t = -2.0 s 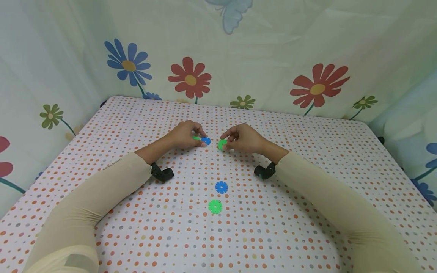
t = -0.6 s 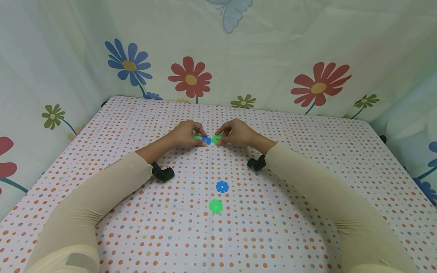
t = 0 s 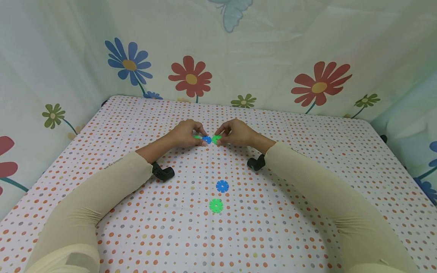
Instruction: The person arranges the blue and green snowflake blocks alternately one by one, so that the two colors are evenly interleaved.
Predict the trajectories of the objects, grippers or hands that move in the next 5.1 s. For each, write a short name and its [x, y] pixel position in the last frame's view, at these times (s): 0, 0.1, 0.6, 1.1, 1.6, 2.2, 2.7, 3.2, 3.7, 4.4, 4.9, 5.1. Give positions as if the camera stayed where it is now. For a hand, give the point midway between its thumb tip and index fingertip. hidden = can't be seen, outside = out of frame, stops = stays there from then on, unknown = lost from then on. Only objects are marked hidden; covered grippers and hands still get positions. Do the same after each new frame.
right hand: [226, 139] [226, 139] [226, 141] [226, 140] [227, 153] [233, 185] [232, 187] stops

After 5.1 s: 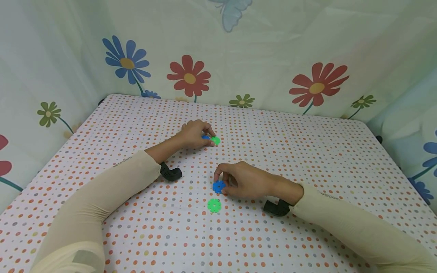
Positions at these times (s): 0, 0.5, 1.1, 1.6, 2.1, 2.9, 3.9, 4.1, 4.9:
blue snowflake block: [218, 187] [219, 187] [224, 172] [230, 154] [229, 154] [227, 154] [228, 140] [226, 140] [224, 139]
right hand: [228, 187] [228, 186] [234, 171] [243, 153] [243, 150] [236, 155] [237, 139] stops

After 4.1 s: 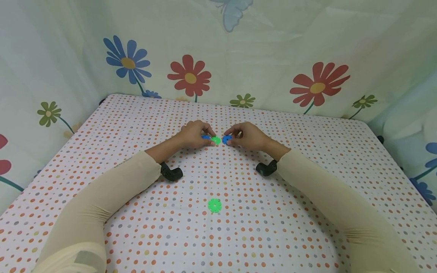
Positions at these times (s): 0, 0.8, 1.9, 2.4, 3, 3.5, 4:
left hand: [225, 140] [225, 140] [224, 140] [225, 139] [231, 137] [234, 139] [234, 140]
right hand: [236, 139] [234, 139] [233, 140] [233, 144] [224, 195] [221, 207] [220, 207]

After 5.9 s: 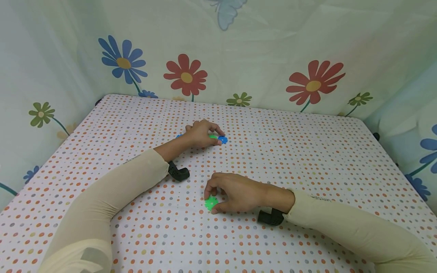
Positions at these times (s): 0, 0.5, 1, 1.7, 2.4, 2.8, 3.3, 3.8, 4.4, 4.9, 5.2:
green snowflake block: [212, 202] [213, 203] [215, 200] [217, 204] [218, 200] [227, 177] [239, 148] [235, 140] stops
right hand: [218, 206] [220, 206] [221, 205] [226, 205] [227, 202] [236, 179] [248, 148] [244, 140] stops

